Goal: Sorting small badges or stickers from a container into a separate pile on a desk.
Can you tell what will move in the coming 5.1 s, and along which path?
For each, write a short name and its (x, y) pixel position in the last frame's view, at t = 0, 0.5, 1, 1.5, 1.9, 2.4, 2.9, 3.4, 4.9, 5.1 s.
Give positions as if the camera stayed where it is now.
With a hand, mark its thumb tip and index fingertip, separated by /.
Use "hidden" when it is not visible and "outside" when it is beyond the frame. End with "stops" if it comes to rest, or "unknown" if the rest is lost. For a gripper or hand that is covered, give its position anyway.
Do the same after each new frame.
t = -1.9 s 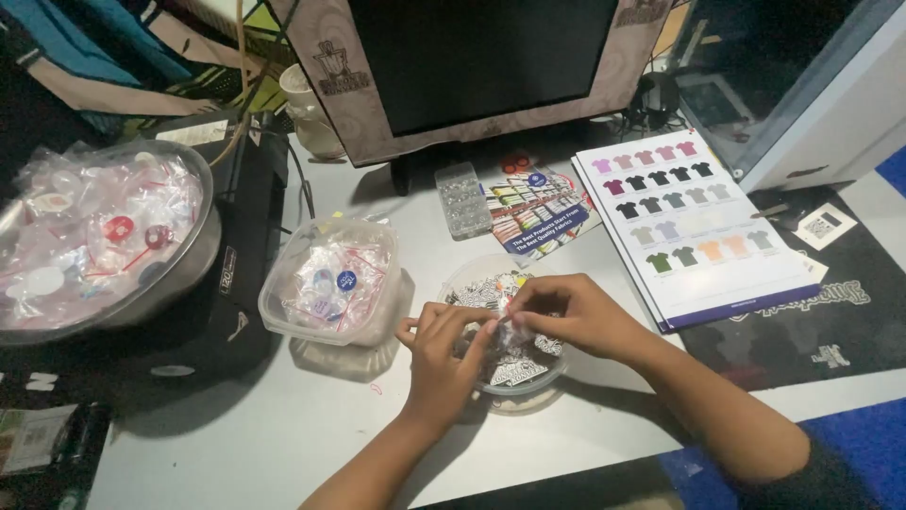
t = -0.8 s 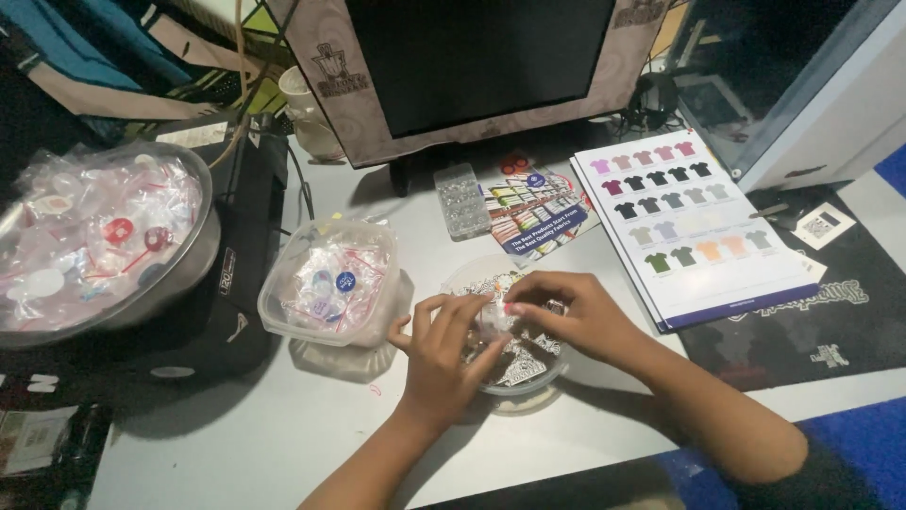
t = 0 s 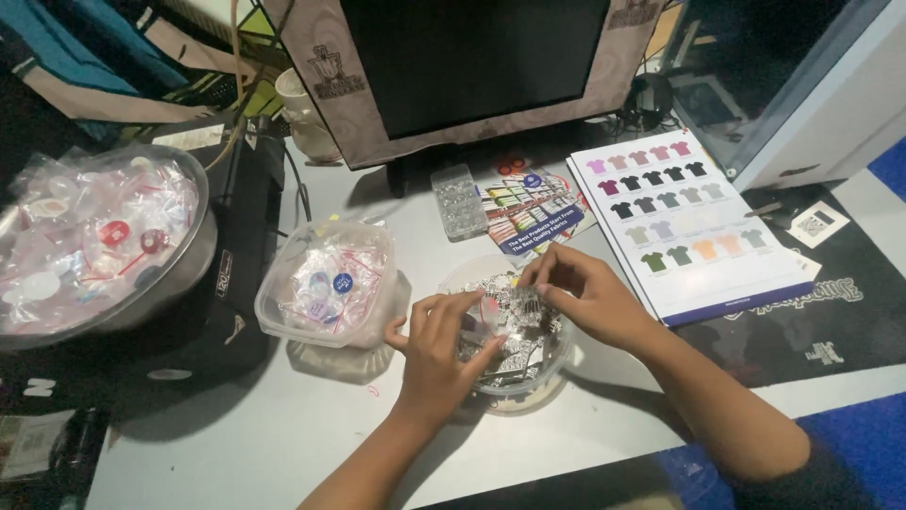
small clear bag with light blue badge: (488, 319) (499, 326) (507, 336) (499, 320) stops
left hand: (498, 339)/(481, 293) (506, 341)/(491, 305) (513, 346)/(513, 313) (481, 327)/(475, 295) (499, 341)/(490, 315) (492, 335)/(479, 311) (496, 336)/(481, 305) (483, 327)/(477, 306) (471, 321)/(459, 304) (477, 324)/(464, 305)
right hand: (533, 295)/(536, 293) (506, 328)/(502, 285) (515, 332)/(515, 330) (507, 320)/(502, 312) (505, 326)/(513, 320) (512, 331)/(510, 323) (513, 316)/(517, 322) (512, 320)/(513, 318) (517, 305)/(508, 296) (517, 302)/(518, 302)

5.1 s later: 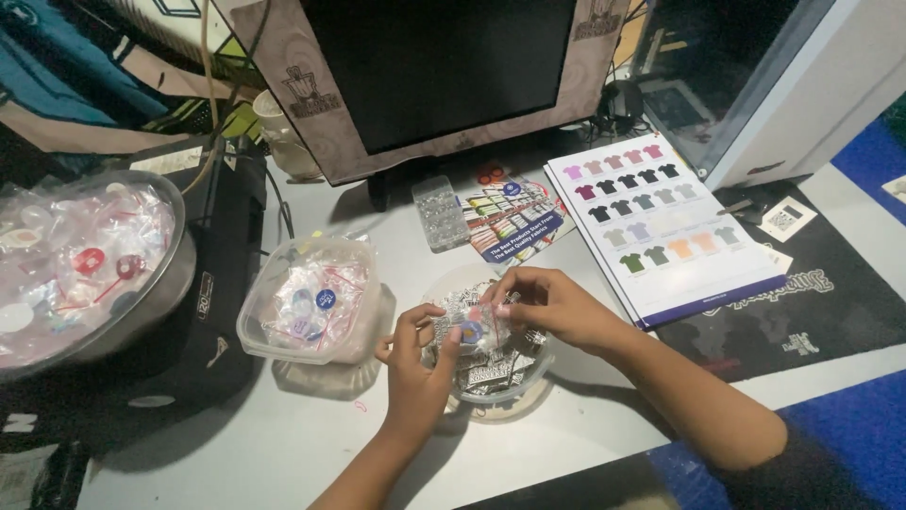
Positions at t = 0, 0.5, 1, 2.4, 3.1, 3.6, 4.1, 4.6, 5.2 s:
small clear bag with light blue badge: (476, 330) (472, 339) (471, 340) (481, 337) (488, 312) (491, 327) stops
left hand: (457, 334)/(445, 316) (494, 351)/(469, 306) (478, 361)/(471, 314) (502, 348)/(479, 313) (499, 332)/(480, 289) (515, 337)/(489, 297) (518, 338)/(496, 302) stops
right hand: (495, 311)/(496, 311) (485, 320)/(487, 311) (483, 327)/(479, 308) (487, 328)/(474, 322) (495, 304)/(506, 302) (494, 311)/(518, 310) (496, 323)/(490, 313) (495, 327)/(495, 313) (491, 328)/(495, 330)

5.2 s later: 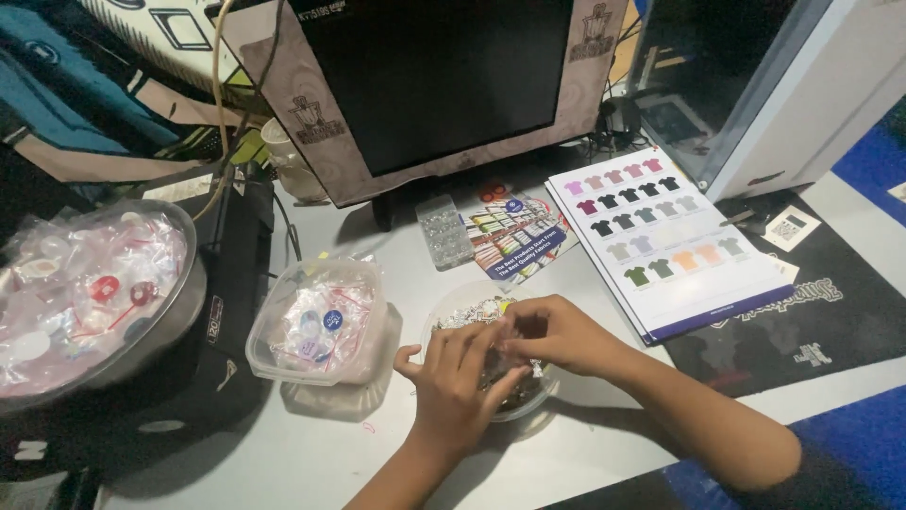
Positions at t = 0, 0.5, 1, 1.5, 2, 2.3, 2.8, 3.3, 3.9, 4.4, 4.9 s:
small clear bag with light blue badge: (500, 350) (499, 336) (495, 348) (496, 343) (496, 336) (579, 272) (582, 280) (585, 287) stops
small clear bag with dark blue badge: (333, 320) (333, 320) (333, 320) (333, 320) (333, 320) (333, 320) (333, 320) (329, 320) (322, 300) (473, 329) (479, 329)
left hand: (525, 364)/(500, 324) (475, 338)/(475, 324) (480, 341)/(481, 335) (485, 346)/(487, 338) (479, 337)/(473, 327) (478, 340)/(473, 333) (415, 316)/(412, 300) (325, 317)/(304, 307) (301, 297)/(294, 290) (449, 330)/(445, 335) (485, 355)/(438, 292)
right hand: (497, 347)/(501, 350) (506, 311)/(502, 313) (502, 349)/(491, 347) (502, 337)/(505, 343) (511, 318)/(510, 319) (584, 235)/(582, 241) (537, 274)/(534, 257) (517, 353)/(519, 335) (521, 314)/(519, 308) (508, 320)/(507, 317) (504, 326)/(514, 332)

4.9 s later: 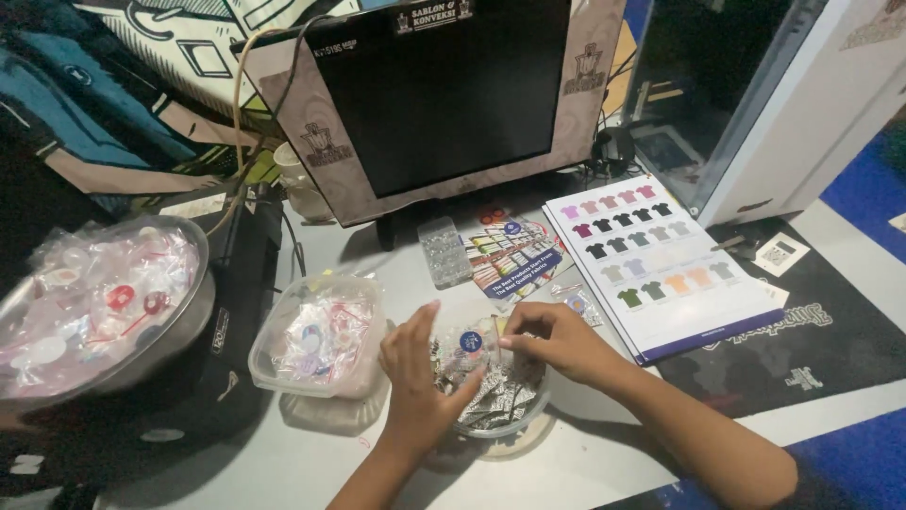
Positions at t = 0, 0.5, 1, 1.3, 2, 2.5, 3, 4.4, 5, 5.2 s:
small clear bag with dark blue badge: (476, 344) (480, 360) (469, 357) (472, 360) (489, 360) (499, 365) (478, 363) (480, 363) (491, 365) (494, 364)
left hand: (480, 369)/(437, 307) (495, 381)/(482, 338) (482, 371)/(468, 339) (485, 365)/(468, 336) (492, 370)/(481, 343) (504, 375)/(498, 345) (493, 369)/(474, 337) (493, 370)/(476, 335) (499, 369)/(485, 341) (505, 372)/(488, 343)
right hand: (499, 341)/(509, 348) (491, 360)/(501, 364) (495, 362)/(493, 302) (494, 363)/(501, 356) (498, 364)/(508, 358) (506, 379)/(502, 363) (497, 359)/(510, 348) (497, 354)/(497, 352) (496, 349)/(498, 350) (498, 355)/(498, 330)

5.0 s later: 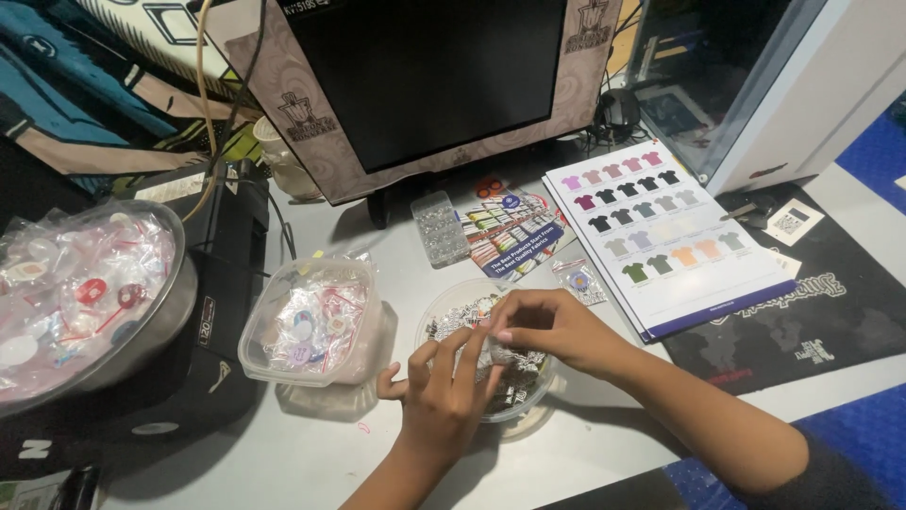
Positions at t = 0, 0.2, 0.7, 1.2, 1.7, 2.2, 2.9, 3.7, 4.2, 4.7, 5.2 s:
small clear bag with dark blue badge: (490, 353) (493, 351) (495, 356) (495, 359) (490, 354) (481, 344) (490, 344) (538, 260) (524, 288) (487, 340) (450, 355)
left hand: (499, 356)/(483, 327) (505, 359)/(486, 329) (511, 369)/(497, 331) (513, 373)/(496, 332) (511, 368)/(491, 332) (485, 352)/(476, 334) (486, 352)/(480, 340) (440, 340)/(431, 327) (441, 334)/(425, 313) (473, 347)/(475, 329) (472, 357)/(454, 347)
right hand: (495, 336)/(497, 336) (497, 340)/(497, 313) (505, 345)/(504, 341) (501, 355)/(487, 353) (496, 350)/(493, 342) (505, 331)/(495, 333) (499, 345)/(503, 347) (570, 251)/(561, 246) (534, 297)/(536, 303) (504, 321)/(505, 328) (513, 359)/(511, 349)

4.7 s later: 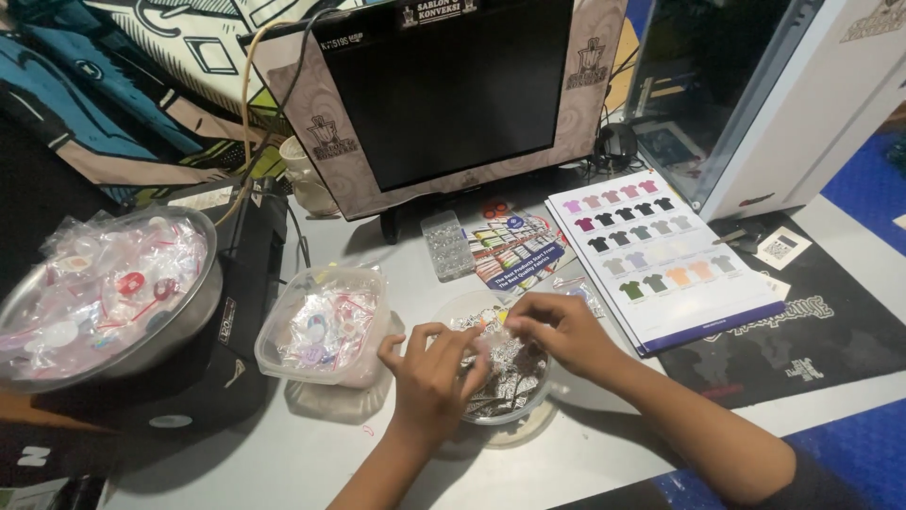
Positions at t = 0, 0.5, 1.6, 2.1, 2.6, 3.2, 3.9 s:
small clear bag with dark blue badge: (491, 341) (456, 355) (490, 347) (500, 364) stops
left hand: (478, 348)/(481, 330) (477, 358)/(461, 348) (503, 370)/(483, 320) (522, 375)/(500, 326) (491, 360)/(498, 336) (496, 363)/(502, 347) (494, 362)/(493, 337)
right hand: (508, 324)/(509, 332) (515, 363)/(513, 354) (495, 349)/(499, 345) (499, 359)/(517, 353) (500, 353)/(532, 350) (507, 352)/(517, 354) (509, 350)/(513, 350)

